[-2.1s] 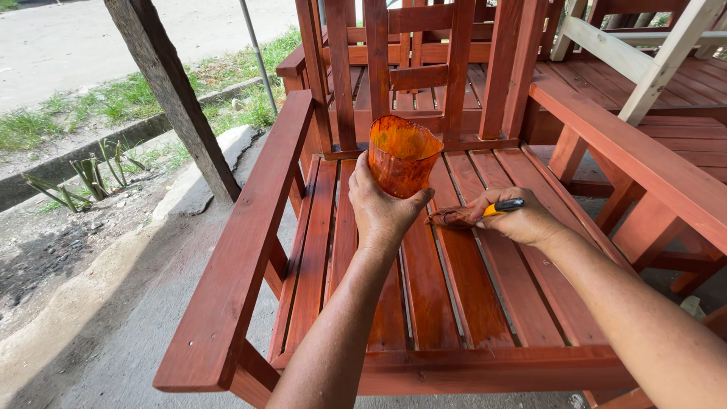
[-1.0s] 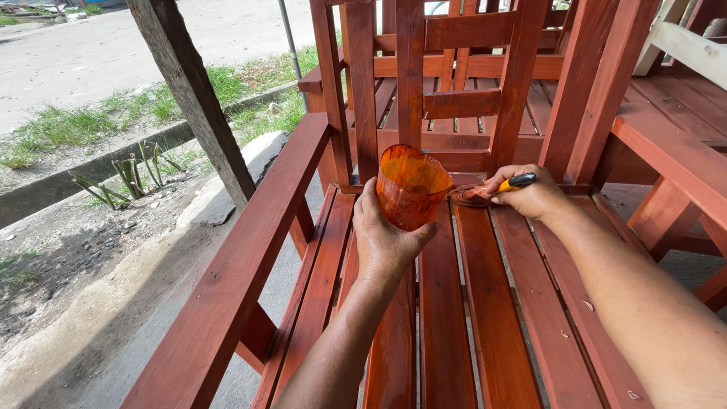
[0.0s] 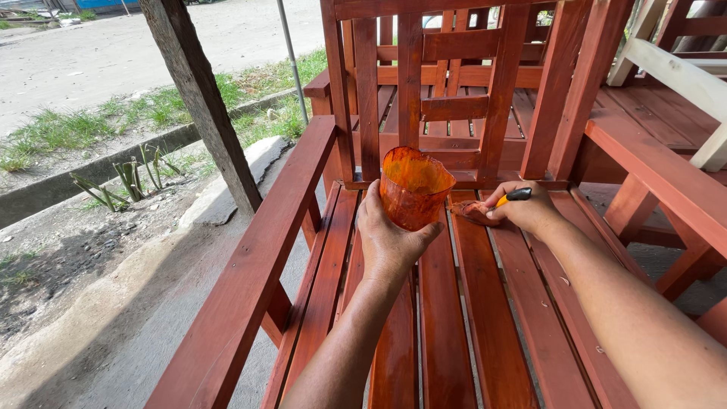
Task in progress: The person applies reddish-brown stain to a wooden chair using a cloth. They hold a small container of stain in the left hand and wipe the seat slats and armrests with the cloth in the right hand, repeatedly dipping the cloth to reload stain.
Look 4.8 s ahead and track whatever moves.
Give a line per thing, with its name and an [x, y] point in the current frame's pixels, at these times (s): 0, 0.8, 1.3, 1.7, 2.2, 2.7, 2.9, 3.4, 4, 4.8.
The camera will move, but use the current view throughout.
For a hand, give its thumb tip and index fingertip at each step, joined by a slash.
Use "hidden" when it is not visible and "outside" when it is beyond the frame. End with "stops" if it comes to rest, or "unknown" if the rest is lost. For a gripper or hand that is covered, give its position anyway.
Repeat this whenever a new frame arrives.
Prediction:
orange-stained plastic cup: [413, 189] [447, 227] [447, 231] [442, 233] [439, 233] [429, 240] [428, 244] [426, 247] [393, 242] [398, 251]
yellow-and-black handled brush with stained cloth: [492, 206] [545, 360] outside [581, 394] [595, 408] outside outside outside outside outside
left hand: [441, 227]/[374, 179] [480, 282]/[392, 210] [484, 293]/[390, 211] [479, 296]/[384, 214] [477, 296]/[381, 213] [468, 302]/[374, 220] [467, 305]/[375, 223] [464, 308]/[371, 227] [432, 299]/[342, 226] [437, 307]/[350, 236]
right hand: [489, 216]/[487, 206] [547, 385]/[542, 370] outside [584, 398]/[576, 377] outside/[587, 406] outside outside outside outside outside

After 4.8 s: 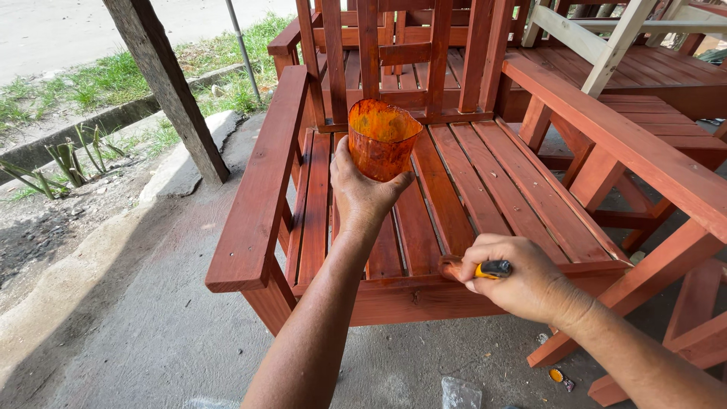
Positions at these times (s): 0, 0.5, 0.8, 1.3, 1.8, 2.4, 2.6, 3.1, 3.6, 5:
orange-stained plastic cup: [382, 140] [380, 141] [388, 138] [375, 132] [351, 129] [399, 135] [425, 136] [433, 150] [447, 185] [414, 149]
yellow-and-black handled brush with stained cloth: [474, 269] [507, 271] [512, 273] [488, 282] [356, 290] [510, 277] [588, 277] [601, 268] [514, 164] [519, 225]
left hand: [411, 176]/[346, 134] [410, 176]/[343, 137] [417, 173]/[348, 132] [405, 171]/[336, 128] [379, 168]/[306, 122] [428, 174]/[360, 125] [454, 177]/[385, 126] [460, 189]/[392, 139] [456, 229]/[415, 162] [437, 181]/[391, 142]
right hand: [465, 284]/[467, 278] [492, 275]/[501, 271] [497, 275]/[504, 270] [471, 281]/[478, 281] [336, 286]/[342, 283] [500, 274]/[506, 272] [579, 271]/[584, 269] [586, 262]/[594, 259] [509, 183]/[503, 171] [523, 234]/[515, 231]

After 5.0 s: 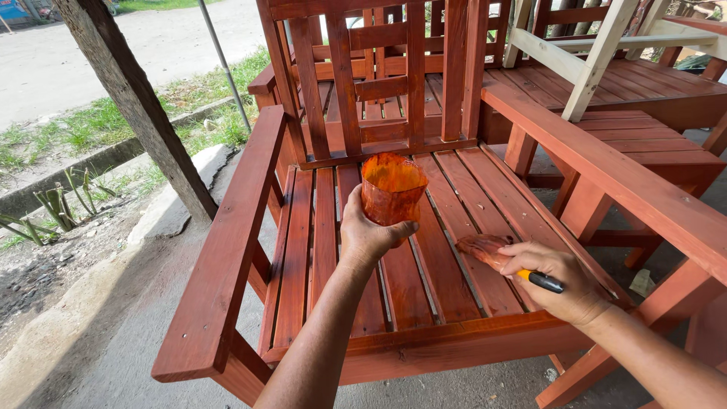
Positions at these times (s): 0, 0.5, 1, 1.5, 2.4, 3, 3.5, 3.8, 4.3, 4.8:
orange-stained plastic cup: [392, 190] [366, 162] [356, 146] [364, 144] [409, 171] [401, 171] [400, 172] [403, 166] [412, 155] [392, 140]
yellow-and-black handled brush with stained cloth: [510, 264] [470, 203] [445, 167] [442, 158] [514, 257] [555, 264] [579, 259] [585, 293] [517, 217] [489, 183]
left hand: [417, 223]/[368, 182] [394, 188]/[341, 159] [381, 173]/[328, 145] [389, 171]/[336, 141] [438, 211]/[377, 164] [434, 211]/[367, 162] [434, 212]/[368, 164] [436, 204]/[374, 160] [441, 188]/[381, 147] [418, 171]/[361, 135]
right hand: [516, 273]/[506, 270] [472, 213]/[465, 208] [446, 175]/[441, 170] [443, 167]/[438, 161] [517, 275]/[514, 270] [558, 276]/[555, 267] [581, 272]/[581, 264] [595, 304]/[589, 304] [518, 229]/[515, 223] [489, 192]/[488, 187]

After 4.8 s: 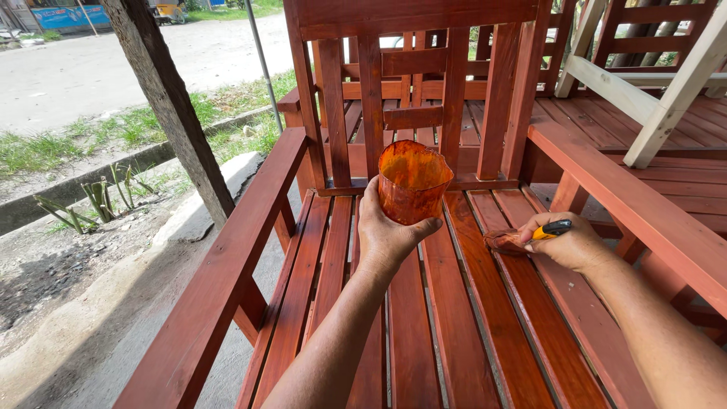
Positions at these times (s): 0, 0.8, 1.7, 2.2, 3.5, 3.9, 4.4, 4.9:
orange-stained plastic cup: [412, 183] [388, 182] [399, 184] [380, 178] [345, 164] [339, 153] [335, 152] [331, 129]
yellow-and-black handled brush with stained cloth: [528, 236] [491, 193] [479, 194] [477, 187] [409, 192] [409, 192] [408, 193] [393, 193]
left hand: [440, 223]/[378, 173] [411, 215]/[357, 173] [423, 219]/[367, 174] [405, 210]/[350, 169] [371, 195]/[308, 161] [365, 188]/[300, 151] [359, 180]/[295, 151] [356, 166]/[289, 129]
right hand: [527, 248]/[527, 242] [489, 200]/[487, 195] [479, 196]/[472, 199] [481, 193]/[472, 189] [405, 191]/[405, 193] [370, 198]/[369, 198] [400, 195]/[400, 196] [340, 174]/[310, 174]

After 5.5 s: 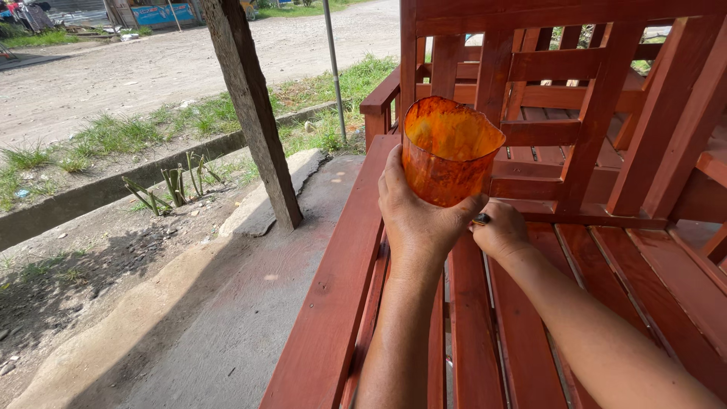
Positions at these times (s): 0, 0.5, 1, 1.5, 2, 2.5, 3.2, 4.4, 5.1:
orange-stained plastic cup: [448, 152] [457, 152] [453, 156] [467, 165] [530, 161] [543, 154] [608, 166] [620, 166] [679, 212]
yellow-and-black handled brush with stained cloth: [477, 218] hidden hidden hidden [610, 228] [682, 224] [593, 235] [647, 228] [718, 308]
left hand: [479, 192]/[397, 147] [483, 197]/[403, 147] [482, 197]/[401, 150] [494, 211]/[417, 154] [559, 212]/[474, 149] [572, 203]/[489, 141] [632, 220]/[546, 150] [641, 226]/[553, 150] [717, 298]/[585, 184]
right hand: [461, 209]/[480, 181] [435, 197]/[402, 192] [452, 189]/[437, 178] [456, 210]/[454, 199] [607, 236]/[608, 233] [682, 235]/[676, 234] [604, 243]/[603, 232] [646, 240]/[638, 240] outside/[714, 325]

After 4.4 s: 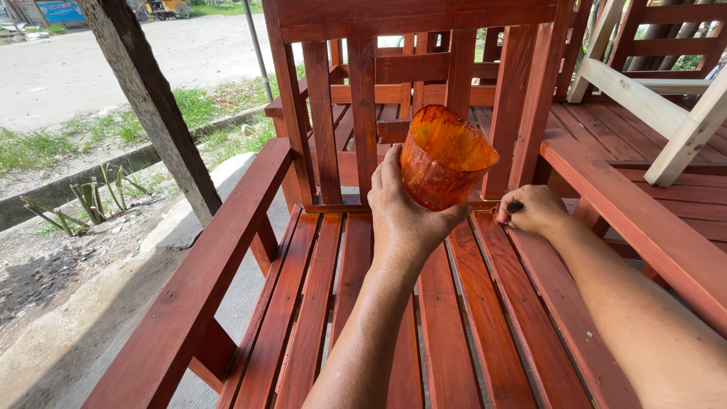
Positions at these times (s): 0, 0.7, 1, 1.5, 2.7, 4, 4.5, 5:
orange-stained plastic cup: [444, 158] [456, 196] [503, 247] [517, 303] [520, 357] [434, 235] [434, 206] [415, 201]
yellow-and-black handled brush with stained cloth: [509, 209] [545, 273] [582, 340] outside [612, 396] [569, 276] [536, 225] [538, 209]
left hand: [465, 209]/[392, 146] [488, 266]/[392, 177] [540, 330]/[429, 218] [552, 391]/[448, 268] outside/[483, 306] [458, 292]/[397, 215] [452, 256]/[396, 189] [432, 249]/[380, 185]
right hand: [509, 220]/[503, 221] [553, 292]/[543, 287] [594, 365]/[582, 361] outside [606, 405]/outside [568, 288]/[565, 283] [531, 232]/[529, 230] [535, 217]/[529, 217]

